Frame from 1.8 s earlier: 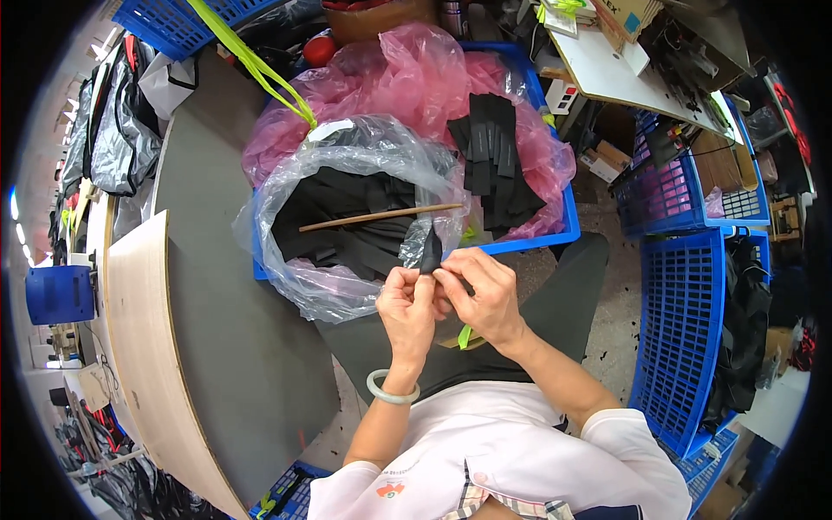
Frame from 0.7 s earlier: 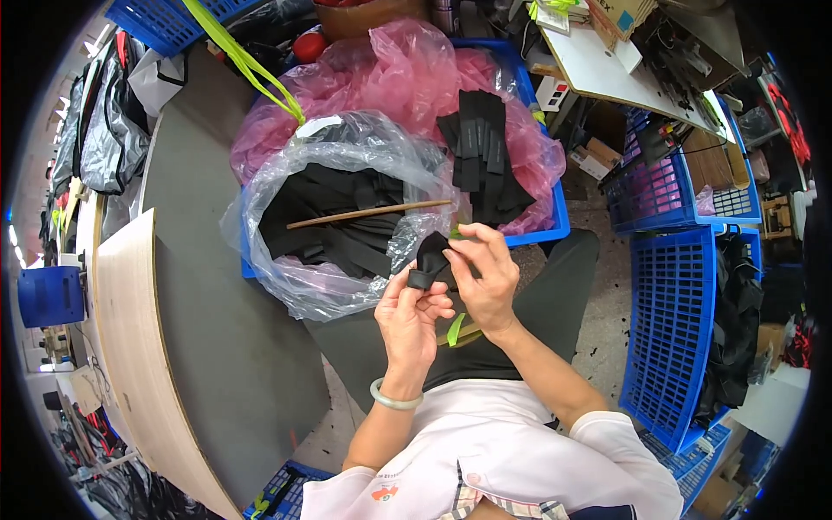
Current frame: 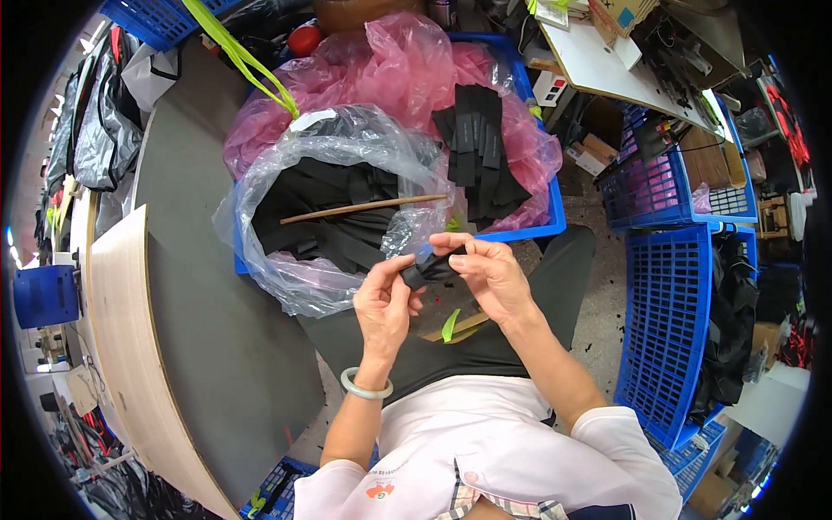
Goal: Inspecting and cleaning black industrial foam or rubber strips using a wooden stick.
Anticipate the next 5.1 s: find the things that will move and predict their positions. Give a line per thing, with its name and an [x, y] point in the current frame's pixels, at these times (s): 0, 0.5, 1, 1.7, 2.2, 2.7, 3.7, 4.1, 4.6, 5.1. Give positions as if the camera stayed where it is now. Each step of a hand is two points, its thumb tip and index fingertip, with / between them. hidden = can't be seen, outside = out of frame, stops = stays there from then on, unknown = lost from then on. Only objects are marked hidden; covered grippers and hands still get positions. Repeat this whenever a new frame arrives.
wooden stick: [363, 205] [363, 205] [363, 205] [363, 205] [363, 205] [363, 205] [363, 205] [349, 216] [367, 270] [374, 274]
short black fabric sleeve: [433, 265] [406, 301] [394, 283] [404, 281] [392, 281] [358, 272] [343, 261] [284, 263] [278, 255] [287, 254]
left hand: [402, 277]/[412, 257] [386, 263]/[407, 247] [419, 278]/[438, 274] [377, 246]/[396, 271] [388, 244]/[400, 268] [339, 221]/[348, 256] [322, 234]/[330, 257] [262, 243]/[274, 249] [251, 232]/[267, 248] [274, 223]/[291, 247]
right hand: [456, 258]/[454, 263] [419, 316]/[409, 314] [409, 297]/[406, 317] [420, 299]/[417, 294] [399, 298]/[382, 275] [389, 291]/[366, 270] [373, 273]/[364, 263] [433, 228]/[430, 215] [473, 296]/[454, 275] [477, 301]/[458, 279]

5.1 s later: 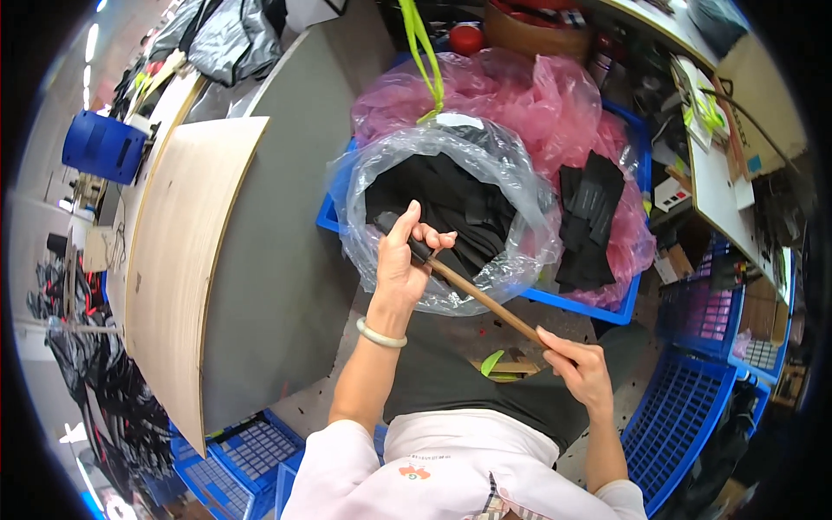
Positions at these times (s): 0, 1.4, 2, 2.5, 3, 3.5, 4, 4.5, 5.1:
wooden stick: [476, 294] [444, 248] [452, 261] [487, 216] [473, 223] stops
short black fabric sleeve: [406, 238] [387, 236] [369, 219] [358, 213] [420, 271] [434, 275] [419, 276] [485, 295] [483, 307]
long black strip: hidden hidden hidden hidden hidden hidden [458, 265] [531, 294] [550, 306]
left hand: [406, 203]/[412, 234] [413, 230]/[430, 282] [371, 209]/[412, 211] [345, 203]/[368, 185] [415, 263]/[434, 248] [422, 257]/[448, 255] [415, 260]/[435, 259] [491, 282]/[505, 274] [480, 281]/[500, 276]
right hand: [549, 356]/[544, 331] [511, 345]/[504, 317] [515, 340]/[509, 317] [548, 259]/[539, 244] [458, 292]/[454, 295] [449, 292]/[454, 298] [462, 264]/[471, 275] [539, 328]/[555, 307] [530, 317]/[540, 307]

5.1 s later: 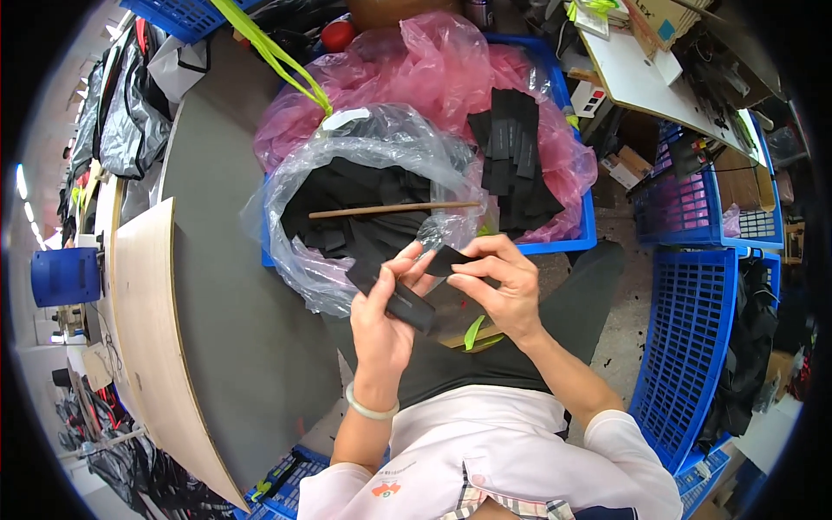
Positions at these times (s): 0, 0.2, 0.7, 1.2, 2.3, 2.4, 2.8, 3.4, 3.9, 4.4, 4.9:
short black fabric sleeve: [393, 296] [385, 284] [375, 285] [371, 272] [448, 288] [451, 278] [447, 249] [493, 210] [512, 140] stops
long black strip: [465, 269] [475, 300] [449, 307] [414, 296] [448, 287] [451, 280] [449, 254] [492, 218] [512, 151] stops
left hand: [387, 270]/[409, 257] [380, 261]/[402, 248] [380, 263]/[382, 257] [368, 250]/[363, 240] [467, 296]/[498, 295] [468, 287]/[499, 288] [463, 258]/[493, 260] [496, 241]/[493, 242] [376, 266]/[374, 263] [408, 256]/[408, 251] [388, 245]/[398, 236]
right hand: [457, 285]/[464, 272] [457, 300]/[462, 292] [425, 314]/[430, 301] [415, 312]/[406, 299] [426, 186]/[427, 198] [428, 174]/[430, 186] [436, 200]/[442, 207] [483, 172]/[493, 177] [464, 180]/[466, 179] [426, 182]/[429, 173] [452, 233]/[446, 242]

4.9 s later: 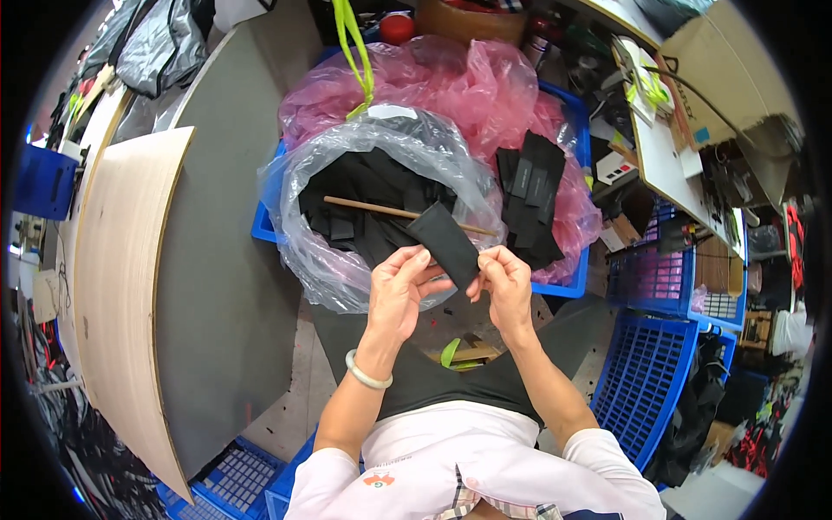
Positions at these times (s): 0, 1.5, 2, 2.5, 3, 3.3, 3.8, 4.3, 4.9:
short black fabric sleeve: [446, 243] [513, 288] [506, 286] [478, 301] [496, 298] [509, 276] [518, 291] [496, 293] [487, 306]
left hand: [425, 253]/[432, 247] [520, 329]/[509, 287] [500, 309]/[500, 298] [475, 310]/[475, 303] [492, 299]/[494, 296] [503, 299]/[504, 293] [502, 300]/[507, 305] [491, 299]/[485, 318] [479, 310]/[475, 323]
right hand: [483, 258]/[475, 264] [534, 308]/[540, 299] [518, 311]/[522, 300] [482, 310]/[480, 304] [505, 299]/[503, 302] [525, 301]/[530, 285] [537, 319]/[539, 289] [513, 311]/[516, 281] [501, 333]/[516, 267]

